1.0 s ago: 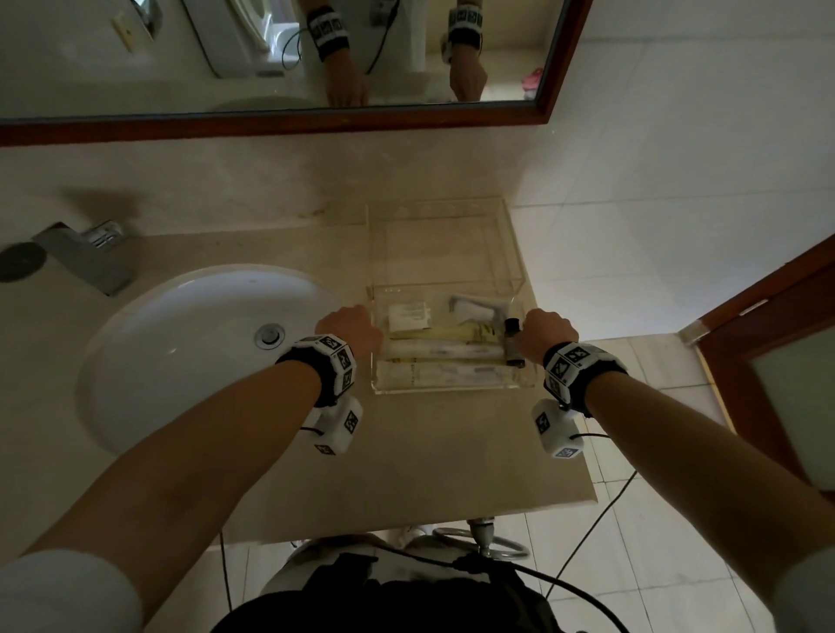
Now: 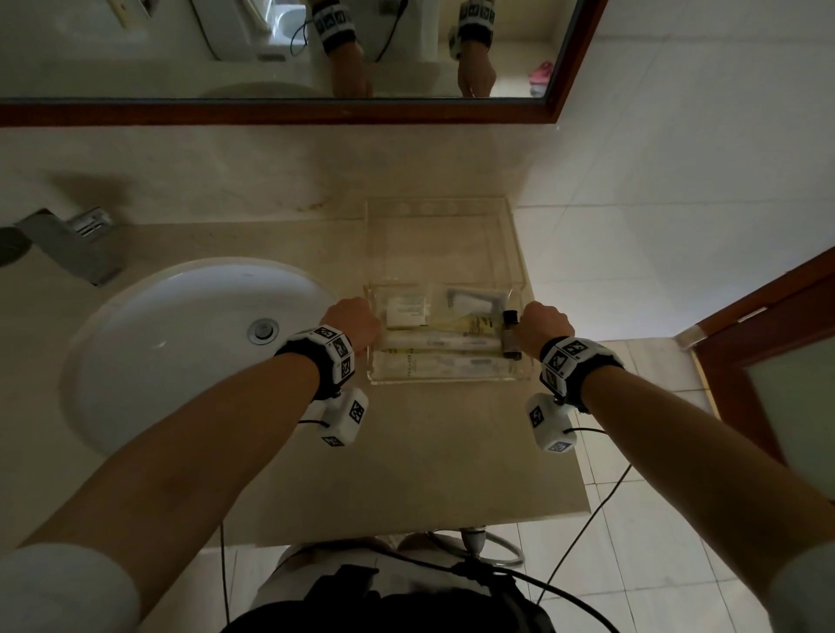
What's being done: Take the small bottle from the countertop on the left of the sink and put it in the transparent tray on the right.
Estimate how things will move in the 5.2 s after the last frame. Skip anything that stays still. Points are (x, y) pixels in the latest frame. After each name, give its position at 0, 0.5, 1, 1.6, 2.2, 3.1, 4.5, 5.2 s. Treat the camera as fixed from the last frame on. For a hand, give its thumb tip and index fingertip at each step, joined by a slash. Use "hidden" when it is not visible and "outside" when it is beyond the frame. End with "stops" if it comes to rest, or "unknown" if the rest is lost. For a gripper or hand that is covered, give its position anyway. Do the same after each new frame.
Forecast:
transparent tray of toiletries: (447, 334) (447, 330) (445, 329) (442, 329) (444, 324) (443, 316) (441, 279) (439, 259)
left hand: (371, 326)/(366, 337) (370, 315)/(364, 329) (422, 341)/(423, 295) (409, 384)/(428, 305) (408, 371)/(421, 298) (413, 363)/(422, 297) (409, 317)/(405, 275) (409, 293)/(403, 262)
right hand: (518, 327)/(527, 329) (521, 317)/(529, 321) (465, 324)/(462, 289) (461, 382)/(445, 307) (482, 377)/(494, 294) (511, 357)/(503, 296) (474, 321)/(475, 264) (475, 301)/(474, 265)

